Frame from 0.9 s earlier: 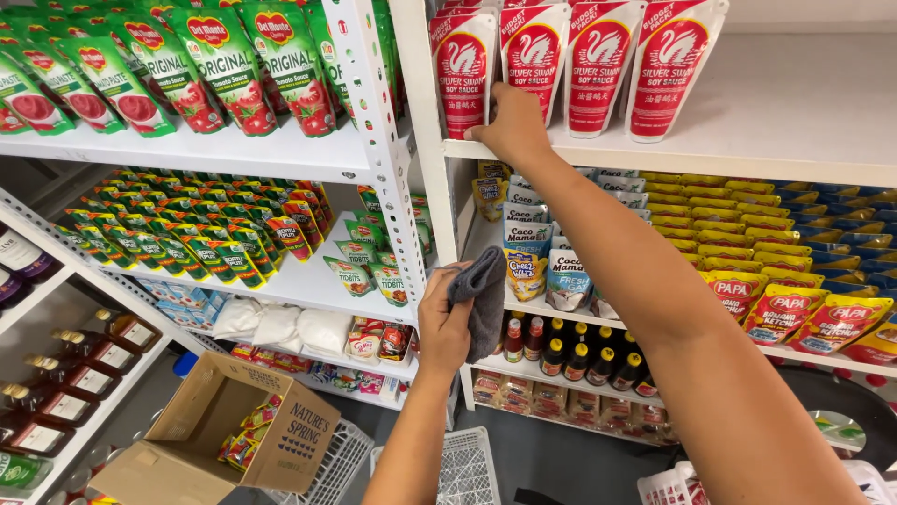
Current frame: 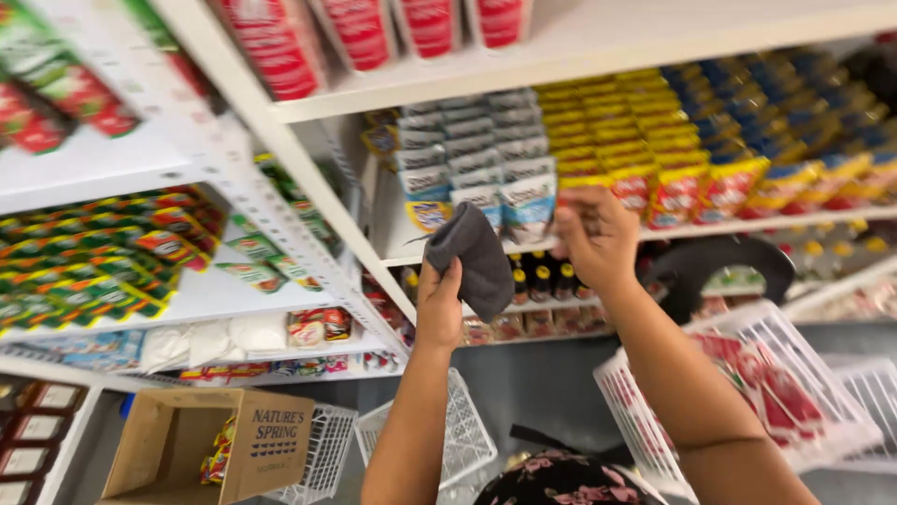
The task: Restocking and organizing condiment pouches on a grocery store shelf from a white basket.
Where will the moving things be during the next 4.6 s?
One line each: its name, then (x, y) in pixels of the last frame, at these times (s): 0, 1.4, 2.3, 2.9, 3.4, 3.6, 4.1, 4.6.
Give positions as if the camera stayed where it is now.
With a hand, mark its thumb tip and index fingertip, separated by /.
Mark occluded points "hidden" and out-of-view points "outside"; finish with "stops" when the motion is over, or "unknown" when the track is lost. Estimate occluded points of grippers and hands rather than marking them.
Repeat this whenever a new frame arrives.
gray cloth: (474, 258) (706, 392) (790, 335) (637, 310) (633, 323) (575, 349) (468, 271) (363, 207)
red and white soy sauce pouch: hidden (719, 413) (785, 293) (698, 313) (653, 275) (623, 248) (507, 238) (424, 143)
left hand: (454, 261)/(454, 233) (716, 394)/(698, 379) (791, 366)/(817, 331) (634, 321)/(640, 288) (617, 342)/(640, 314) (553, 350)/(571, 329) (456, 267)/(462, 236) (347, 204)/(342, 163)
right hand: (562, 210)/(563, 202) (717, 443)/(704, 421) (870, 295)/(778, 278) (705, 293)/(662, 287) (665, 266)/(632, 277) (655, 235)/(613, 240) (500, 246)/(495, 234) (435, 165)/(441, 160)

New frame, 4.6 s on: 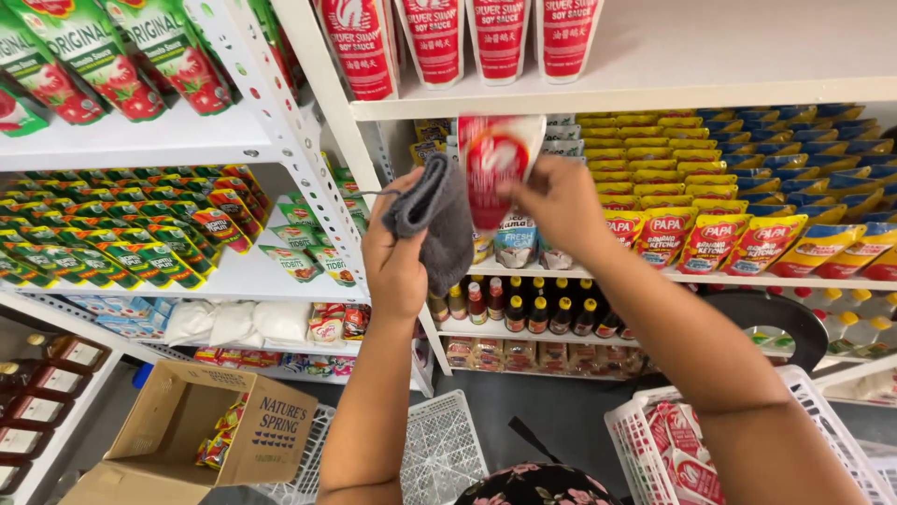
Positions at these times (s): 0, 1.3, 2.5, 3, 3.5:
gray cloth: (437, 220) (468, 248) (761, 444) (769, 451) (827, 362)
red and white soy sauce pouch: (496, 167) (433, 22) hidden hidden hidden
red and white soy sauce pouch: hidden hidden (779, 471) (770, 466) (803, 408)
left hand: (424, 215)/(425, 178) (458, 240)/(467, 220) (763, 425)/(755, 432) (767, 430)/(757, 435) (805, 379)/(820, 346)
right hand: (502, 189)/(508, 184) (467, 40)/(499, 10) (761, 480)/(760, 471) (746, 483)/(743, 463) (816, 435)/(794, 392)

